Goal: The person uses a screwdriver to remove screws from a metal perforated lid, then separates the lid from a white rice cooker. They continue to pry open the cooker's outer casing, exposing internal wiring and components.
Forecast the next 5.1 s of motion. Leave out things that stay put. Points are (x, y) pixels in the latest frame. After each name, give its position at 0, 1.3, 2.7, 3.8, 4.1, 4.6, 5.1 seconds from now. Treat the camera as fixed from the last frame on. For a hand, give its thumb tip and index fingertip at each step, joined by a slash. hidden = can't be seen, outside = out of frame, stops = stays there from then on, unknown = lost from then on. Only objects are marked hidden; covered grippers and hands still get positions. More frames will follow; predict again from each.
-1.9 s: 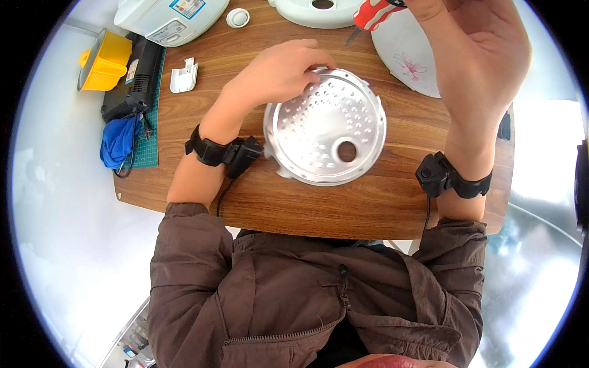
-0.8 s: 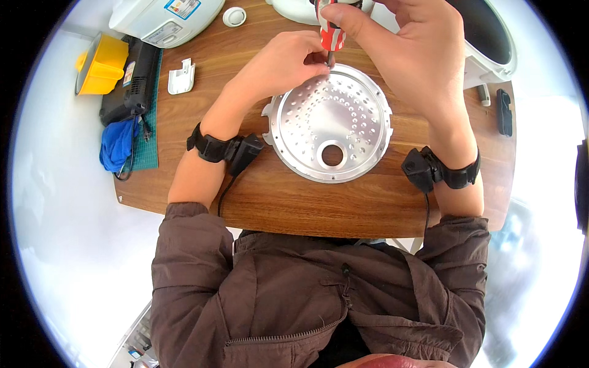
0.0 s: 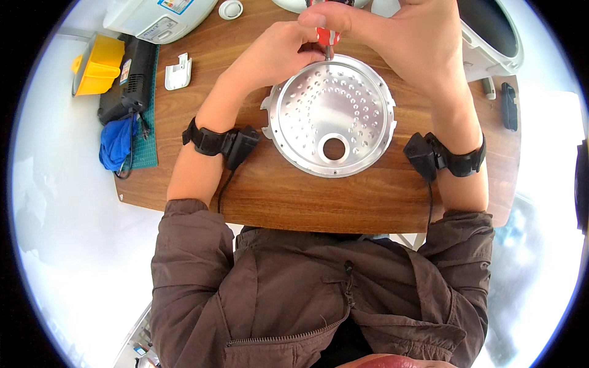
left hand: (323, 60)/(328, 48) (325, 67)/(329, 51) (328, 62)/(329, 52) (336, 48)/(332, 42) (339, 54)/(335, 41) (332, 44)/(335, 40) (345, 44)/(344, 37)
right hand: (324, 3)/outside (309, 9)/outside outside outside outside outside outside

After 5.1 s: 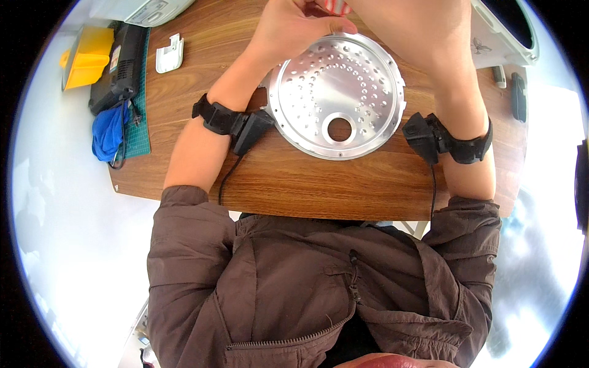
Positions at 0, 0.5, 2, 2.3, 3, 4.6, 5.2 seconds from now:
flag-patterned screwdriver: (336, 6) (339, 7) (329, 18) (328, 4) (342, 4) hidden outside
left hand: (349, 18)/(347, 11) (337, 4)/(343, 3) (341, 4)/outside (347, 13)/outside (334, 36)/(331, 24) (288, 0)/outside (316, 16)/(303, 10)

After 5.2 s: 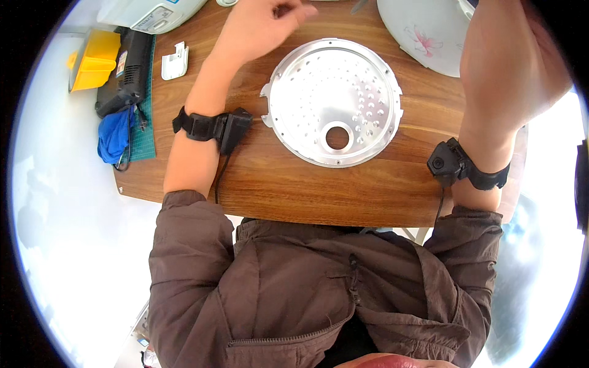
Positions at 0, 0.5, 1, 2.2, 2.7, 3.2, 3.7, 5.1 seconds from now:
perforated metal lid plate: (333, 102) (335, 121) (331, 119) (332, 110) stops
white plastic lid ring: (332, 103) (335, 122) (331, 121) (332, 112) stops
flag-patterned screwdriver: (361, 5) (362, 0) (347, 11) (341, 19) (349, 20) (343, 28) stops
left hand: (315, 27)/(303, 22) (343, 68)/(365, 52) (330, 69)/(333, 50) (343, 54)/(347, 41) (346, 48)/(357, 35) (344, 49)/(349, 44) (342, 51)/(343, 43) (331, 52)/(344, 45)

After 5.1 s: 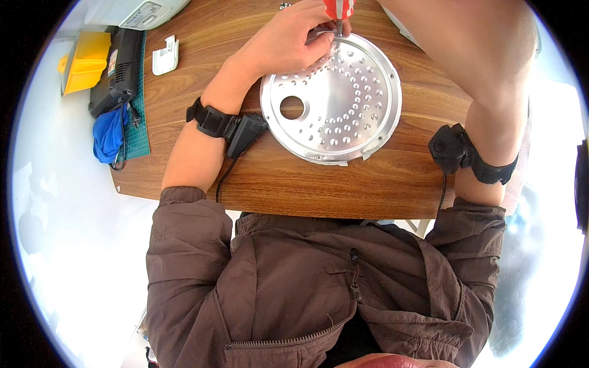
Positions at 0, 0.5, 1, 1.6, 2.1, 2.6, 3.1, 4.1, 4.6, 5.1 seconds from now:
perforated metal lid plate: (331, 98) (331, 98) (331, 98) (331, 98) (332, 98) (332, 98) (331, 98) (333, 100) (337, 125) (344, 134)
flag-patterned screwdriver: (339, 8) (341, 8) (346, 7) (339, 8) (340, 8) (343, 9) (338, 9) (291, 73) (305, 129) (304, 142)
left hand: (328, 39)/(342, 32) (330, 36)/(340, 30) (333, 35)/(345, 26) (333, 34)/(347, 25) (332, 36)/(344, 27) (333, 35)/(344, 26) (333, 35)/(345, 25) (328, 52)/(329, 47) (342, 43)/(348, 38) outside
right hand: outside outside outside outside outside outside outside (308, 15)/(319, 6) (297, 103)/(292, 91) (283, 117)/(294, 101)

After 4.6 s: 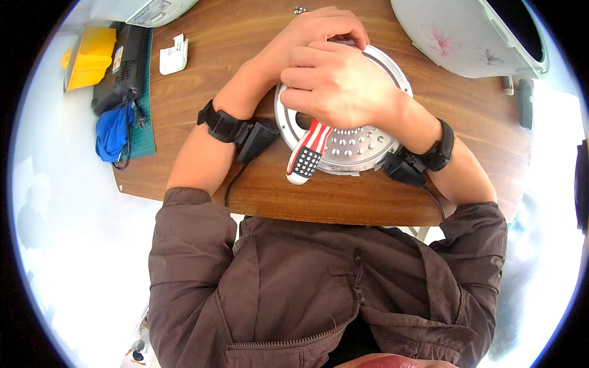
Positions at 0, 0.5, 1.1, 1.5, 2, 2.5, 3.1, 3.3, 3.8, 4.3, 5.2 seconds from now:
perforated metal lid plate: (348, 133) (354, 143) (354, 143) (354, 143) (345, 109) (341, 101) (315, 105) (291, 115) (285, 89) hidden (187, 71)
white plastic lid ring: (344, 109) (344, 107) (344, 107) (344, 107) (344, 107) (339, 99) (296, 116) stops
flag-patterned screwdriver: (317, 136) (314, 149) (313, 141) (290, 86) outside (472, 38) outside (414, 54) (400, 71) (391, 72) (396, 69)
left hand: (355, 51)/(362, 47) (318, 1)/outside (290, 10)/(289, 3) (278, 22)/(277, 11) (311, 67)/(299, 45) (311, 40)/(314, 28) (273, 46)/(275, 34) (255, 61)/(256, 48) (223, 46)/(225, 30) outside (148, 93)/(151, 86)
right hand: (308, 110)/(305, 98) (294, 123)/(305, 108) (325, 157)/(315, 128) (314, 94)/(296, 67) unknown

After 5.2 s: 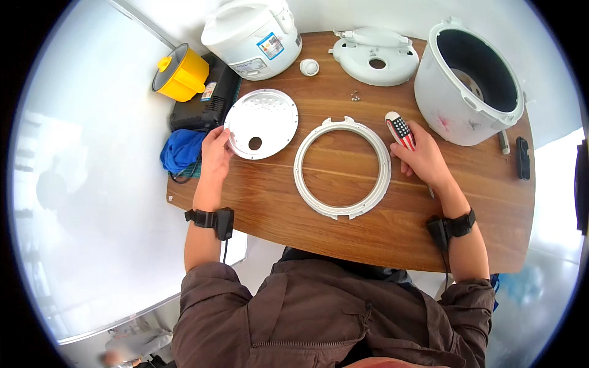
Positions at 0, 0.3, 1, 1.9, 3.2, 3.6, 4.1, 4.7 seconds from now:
white plastic lid ring: (342, 168) (342, 168) (343, 162) (257, 121) (258, 110) (278, 122) stops
flag-patterned screwdriver: (407, 141) (406, 142) (409, 142) (409, 142) (400, 142) (394, 140) (395, 139) (389, 177)
white flower-printed rice cooker body: (467, 85) (467, 85) (467, 85) (467, 85) (467, 85) (467, 85) (471, 86) (457, 97)
left hand: (226, 129)/(227, 125) (227, 128)/(215, 116) (340, 216)/(344, 199) (267, 150)/(258, 132) (263, 146)/(257, 122) (319, 132)/(317, 86) (471, 128)/(466, 99) (414, 115)/(436, 102)
right hand: (393, 146)/(398, 139) (393, 147)/(396, 137) (394, 146)/(398, 137) (393, 146)/(398, 139) (392, 149)/(392, 135) (387, 148)/(391, 139) (387, 149)/(390, 136) (384, 195)/(377, 185)

